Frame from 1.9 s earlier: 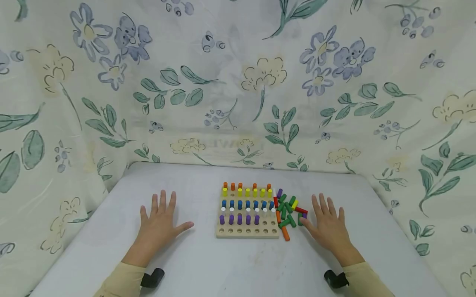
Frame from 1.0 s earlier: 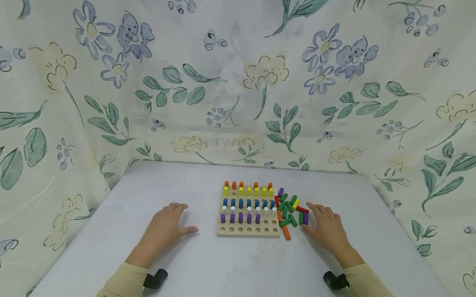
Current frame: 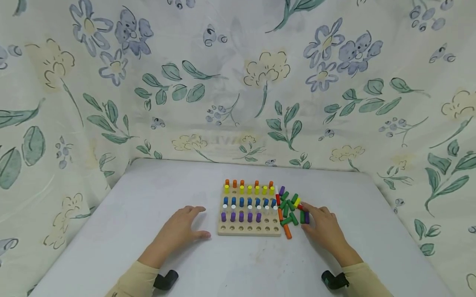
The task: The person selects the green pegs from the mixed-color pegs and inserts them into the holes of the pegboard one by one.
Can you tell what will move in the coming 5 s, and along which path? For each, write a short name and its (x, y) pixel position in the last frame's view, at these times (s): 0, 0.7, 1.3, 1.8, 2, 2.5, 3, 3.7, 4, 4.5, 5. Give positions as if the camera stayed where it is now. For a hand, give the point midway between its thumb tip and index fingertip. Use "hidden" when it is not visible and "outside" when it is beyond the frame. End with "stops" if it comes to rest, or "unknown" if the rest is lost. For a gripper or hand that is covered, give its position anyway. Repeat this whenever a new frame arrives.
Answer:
left hand: (197, 221) (201, 221) (205, 221) (208, 220) stops

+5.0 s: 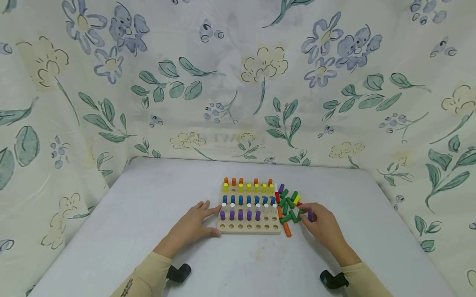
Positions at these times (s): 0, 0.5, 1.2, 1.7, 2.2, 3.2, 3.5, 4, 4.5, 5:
green wooden peg: (300, 214) (297, 215) (289, 218) (285, 220) (279, 222) (265, 222) (263, 223) (257, 222) (249, 224) (245, 223)
right hand: (286, 212) (282, 214) (275, 217) (271, 218) (266, 219) (252, 218) (250, 219) (245, 219) (236, 220) (231, 220)

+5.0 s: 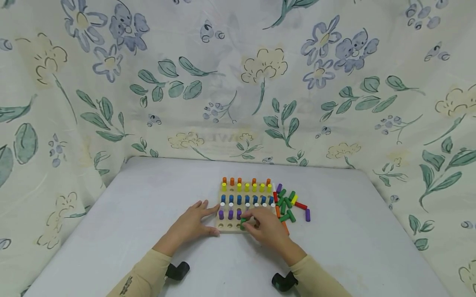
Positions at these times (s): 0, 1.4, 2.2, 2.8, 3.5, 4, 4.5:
green wooden peg: (243, 223) (224, 223) stops
right hand: (230, 220) (211, 220) (209, 220) (214, 219) (227, 220) (233, 220) (238, 220)

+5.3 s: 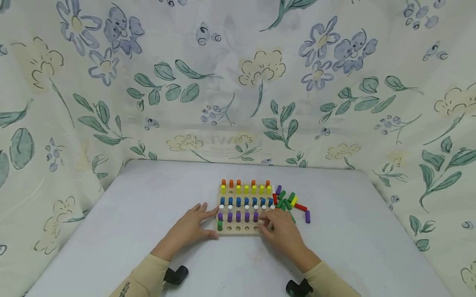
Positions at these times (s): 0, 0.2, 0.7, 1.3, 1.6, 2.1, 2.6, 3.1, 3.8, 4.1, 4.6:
right hand: (246, 222) (250, 221) (257, 221) (266, 218) (269, 217) (269, 217) (270, 215) (274, 213) (273, 212) (273, 213) (272, 216)

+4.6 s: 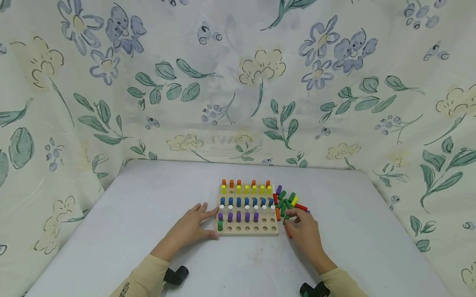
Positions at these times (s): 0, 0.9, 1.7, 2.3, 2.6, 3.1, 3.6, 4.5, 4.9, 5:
green wooden peg: (286, 218) (284, 217) (276, 223) (266, 224) (262, 224) (254, 225) (247, 225) (235, 225) (231, 226) (230, 226)
right hand: (272, 216) (270, 215) (261, 217) (252, 219) (249, 220) (241, 221) (233, 222) (222, 223) (218, 223) (218, 223)

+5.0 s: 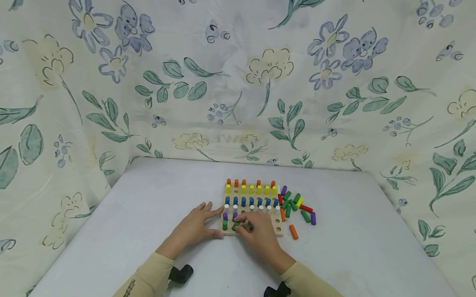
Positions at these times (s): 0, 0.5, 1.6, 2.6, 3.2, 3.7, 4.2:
right hand: (223, 222) (221, 223) (236, 222) (251, 217) (261, 216) (266, 215) (273, 210)

